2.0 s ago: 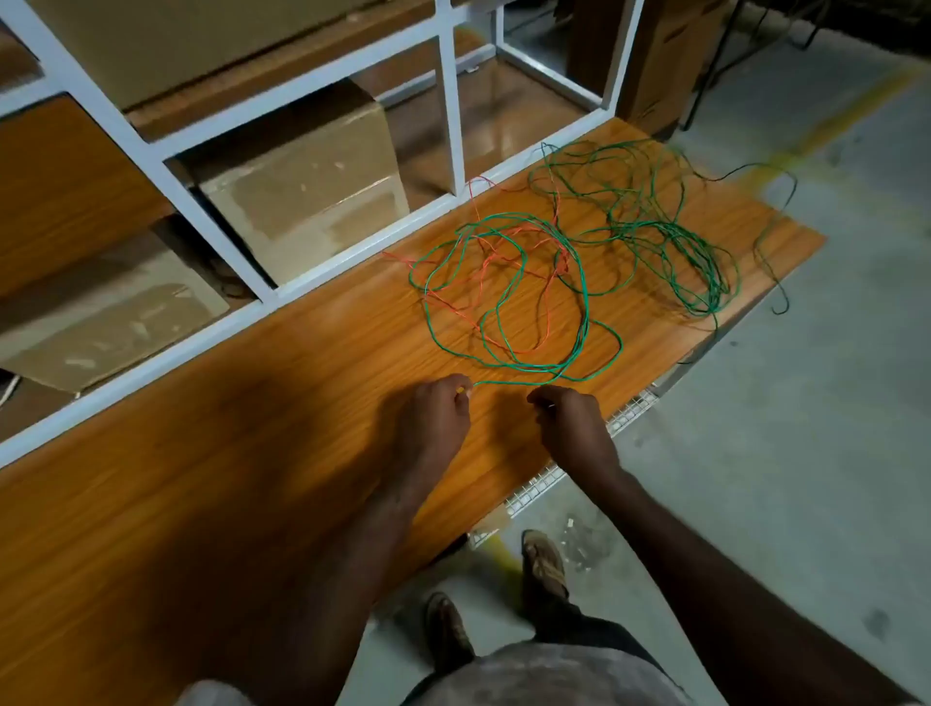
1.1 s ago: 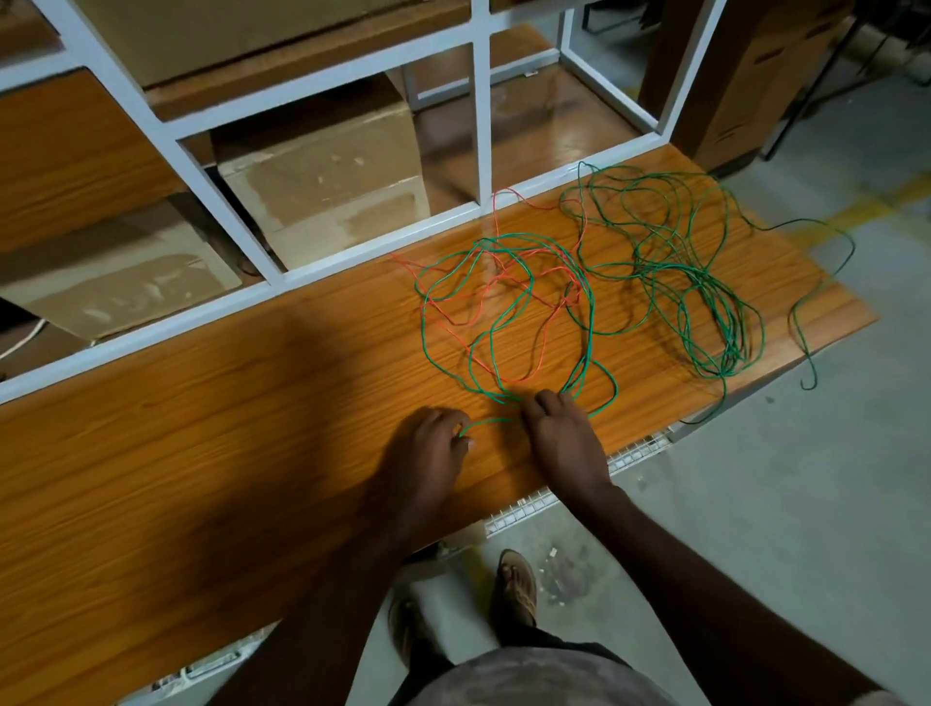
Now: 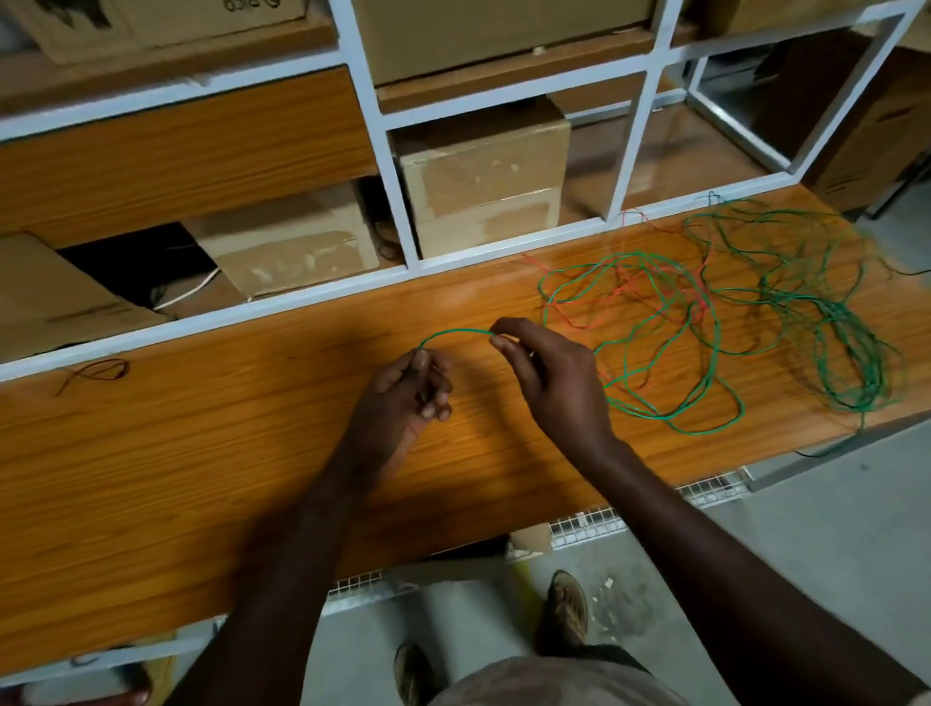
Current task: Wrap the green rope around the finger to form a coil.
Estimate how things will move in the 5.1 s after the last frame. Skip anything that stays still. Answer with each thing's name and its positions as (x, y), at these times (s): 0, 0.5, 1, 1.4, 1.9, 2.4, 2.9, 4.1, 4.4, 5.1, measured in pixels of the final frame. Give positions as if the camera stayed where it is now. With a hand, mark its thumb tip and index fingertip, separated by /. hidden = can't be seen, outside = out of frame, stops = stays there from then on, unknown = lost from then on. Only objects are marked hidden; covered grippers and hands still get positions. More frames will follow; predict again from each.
green rope: (640, 338) (550, 377) (589, 375) (587, 382) (337, 353) (378, 418) (369, 393) (394, 425) (381, 407) (330, 363)
left hand: (427, 357)/(453, 370) (306, 377)/(323, 331) (371, 381)/(379, 350) (379, 389)/(424, 364) (307, 304)/(310, 262) (387, 389)/(413, 366) (332, 357)/(372, 319) (393, 401)/(432, 388) (363, 381)/(413, 355) (344, 329)/(358, 304)
right hand: (502, 338)/(498, 329) (384, 441)/(373, 406) (432, 386)/(427, 393) (427, 332)/(431, 340) (401, 456)/(370, 440) (437, 314)/(436, 328) (436, 361)/(425, 366) (441, 324)/(449, 334) (438, 350)/(441, 358) (442, 393)/(443, 408)

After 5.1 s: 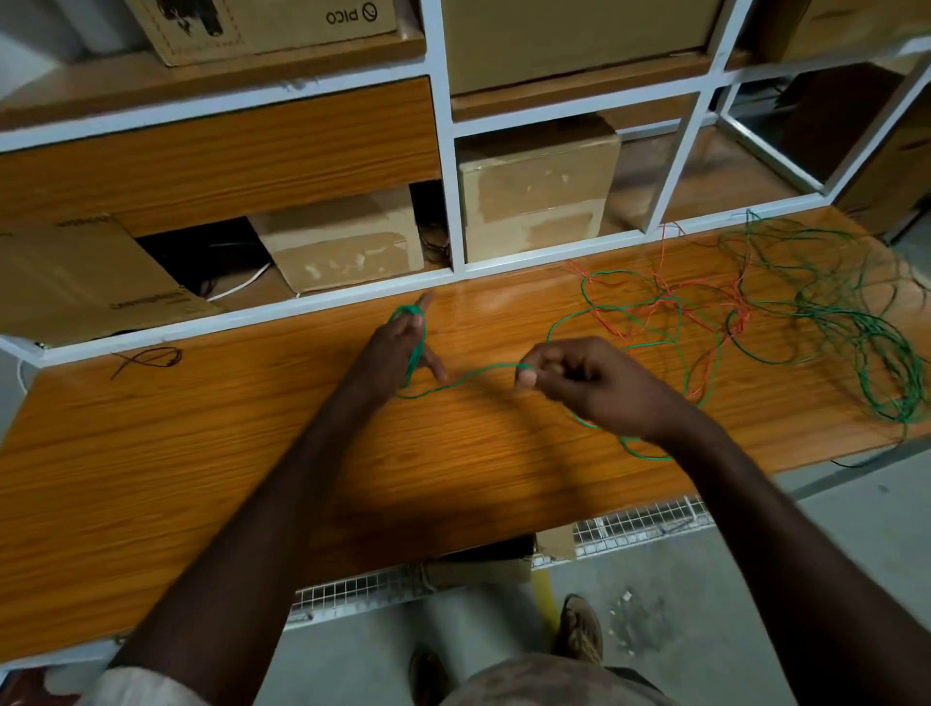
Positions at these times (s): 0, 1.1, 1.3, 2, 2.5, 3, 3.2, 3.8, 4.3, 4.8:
green rope: (415, 346) (439, 313) (433, 291) (483, 402) (439, 317) (457, 331) (483, 372) (481, 371) (412, 274) (471, 393)
left hand: (422, 318)/(432, 295) (419, 267)/(447, 236) (418, 250)/(432, 223) unknown
right hand: (528, 376)/(528, 391) (503, 402)/(487, 407) (493, 424)/(469, 416) (556, 295)/(553, 312) (520, 388)/(502, 380) (537, 342)/(530, 362) (541, 305)/(539, 324) (519, 319)/(525, 329) (502, 409)/(476, 408) (582, 265)/(581, 291)

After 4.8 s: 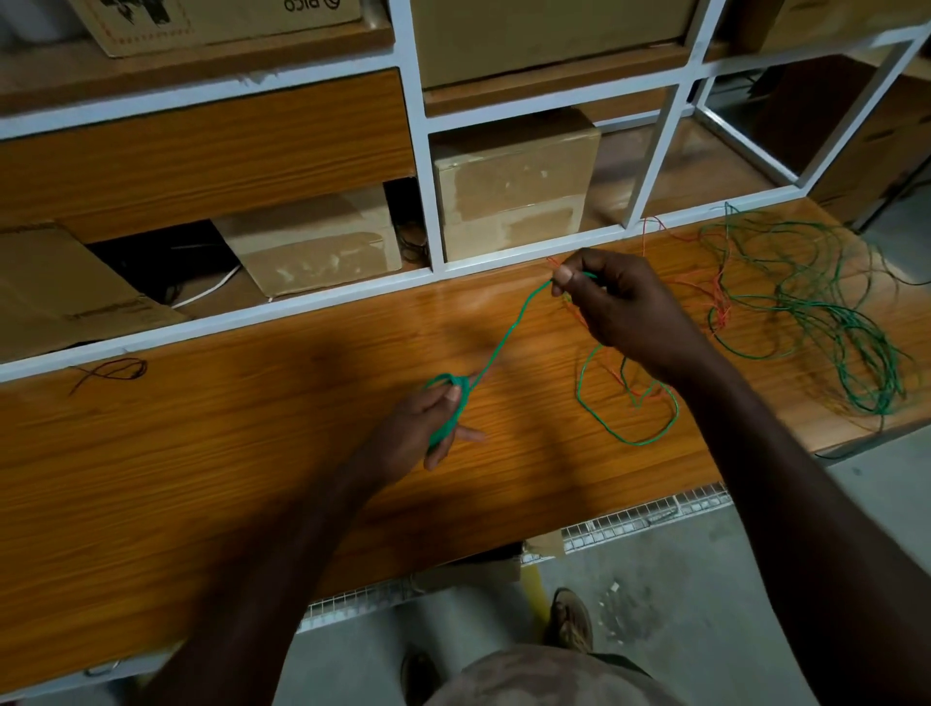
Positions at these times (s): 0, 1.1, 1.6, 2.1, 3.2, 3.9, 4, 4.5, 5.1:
green rope: (452, 406) (402, 304) (448, 416) (431, 378) (462, 407) (387, 267) (380, 267) (434, 404) (421, 364)
left hand: (465, 390)/(490, 377) (392, 277)/(403, 247) unknown
right hand: (564, 270)/(563, 297) (485, 432)/(470, 443) (567, 277)/(561, 305) (504, 360)/(506, 376) (535, 286)/(535, 304) (473, 414)/(446, 403) (475, 423)/(446, 411) (574, 267)/(555, 292) (504, 362)/(500, 370)

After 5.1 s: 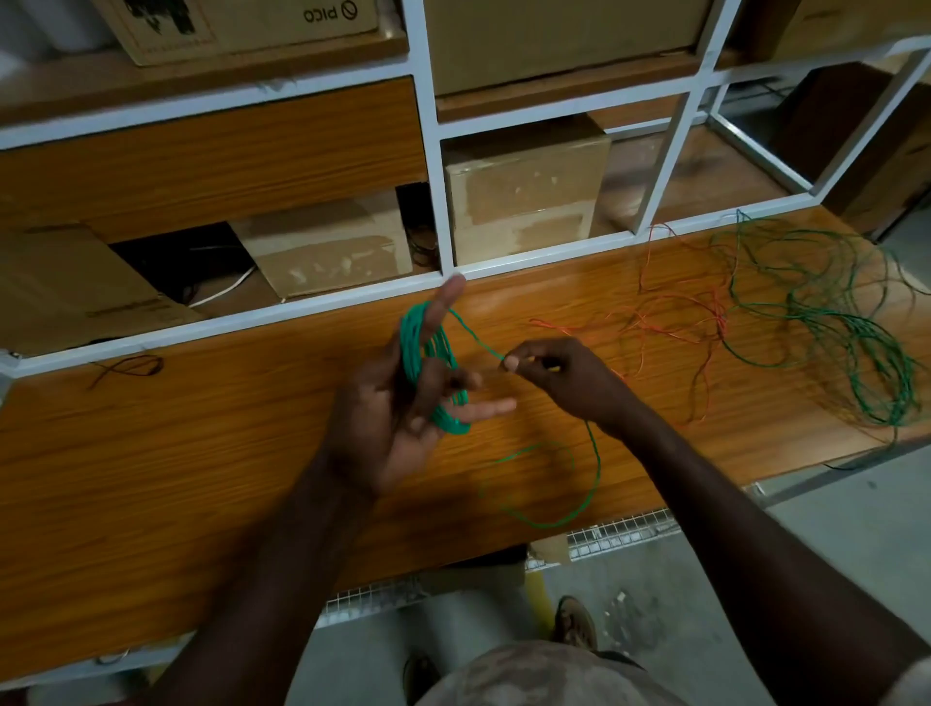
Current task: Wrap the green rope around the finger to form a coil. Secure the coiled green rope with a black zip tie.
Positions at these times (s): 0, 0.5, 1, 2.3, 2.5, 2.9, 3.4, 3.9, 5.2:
green rope: (428, 364) (416, 311) (469, 405) (415, 315) (434, 347) (465, 385) (399, 310) (446, 355) (477, 379)
left hand: (409, 334)/(452, 298) (396, 277)/(419, 254) (477, 383)/(510, 385) (432, 306)/(448, 291) (452, 341)/(473, 330) (451, 359)/(508, 331) (389, 275)/(422, 245) (438, 311)/(470, 310) (453, 343)/(453, 363)
right hand: (510, 364)/(506, 372) (506, 408)/(488, 416) (555, 281)/(548, 299) (524, 374)/(510, 388) (539, 324)/(529, 339) (543, 265)/(538, 280) (470, 413)/(452, 400) (458, 401)/(459, 385) (498, 350)/(492, 344)

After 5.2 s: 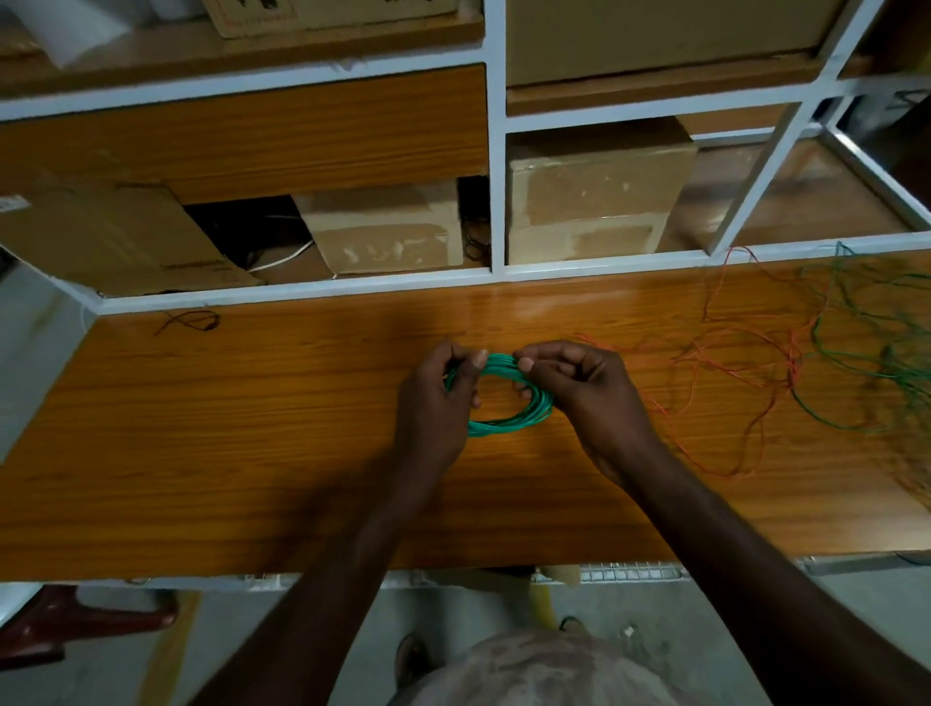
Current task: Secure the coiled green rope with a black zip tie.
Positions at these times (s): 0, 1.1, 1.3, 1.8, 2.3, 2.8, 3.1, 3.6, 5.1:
green rope: (499, 393) (233, 367) (179, 356) (153, 358) (131, 359) (165, 359) (161, 368) (193, 364) (301, 334)
black zip tie: hidden hidden hidden (166, 317) (193, 334) (205, 341) (226, 348) (250, 332) (304, 304)
pair of black zip ties: (191, 320) (191, 320) (191, 320) (188, 317) (222, 333) (246, 341) (277, 354) stops
left hand: (479, 352)/(477, 372) (192, 349)/(211, 368) (134, 336)/(156, 352) unknown
right hand: (526, 367)/(521, 359) (239, 348)/(241, 341) (200, 321)/(195, 325) (206, 325)/(197, 319) (216, 346)/(208, 340) (232, 344)/(236, 348) (237, 343)/(259, 343) (271, 327)/(272, 326) (312, 324)/(312, 309)

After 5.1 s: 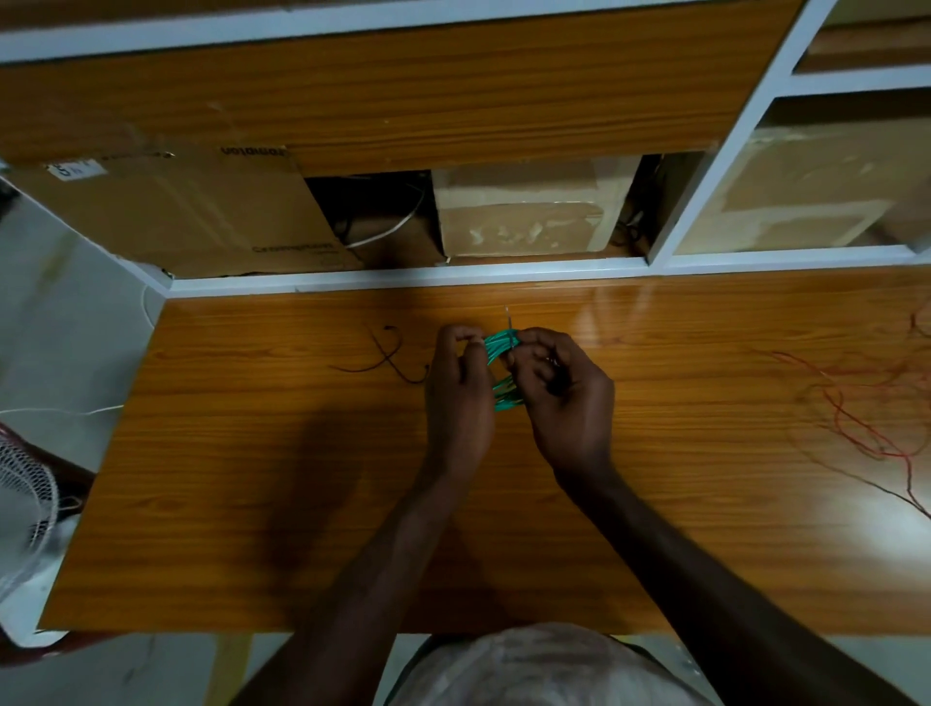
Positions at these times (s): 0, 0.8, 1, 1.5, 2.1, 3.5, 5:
green rope: (503, 370) (531, 385) (534, 384) (543, 371) (552, 371) (555, 369) (567, 393)
black zip tie: (511, 332) (543, 336) (543, 332) (550, 324) (552, 318) (559, 319) (570, 334)
left hand: (473, 340)/(486, 341) (520, 338)/(531, 337) (524, 335)/(538, 330) (535, 322)/(547, 316) (540, 317)/(555, 314) (543, 316)/(556, 311) (561, 345)/(566, 365)
right hand: (522, 359)/(522, 339) (551, 352)/(551, 336) (553, 346)/(553, 332) (565, 332)/(564, 295) (573, 332)/(563, 306) (579, 334)/(565, 306) (581, 316)/(571, 317)

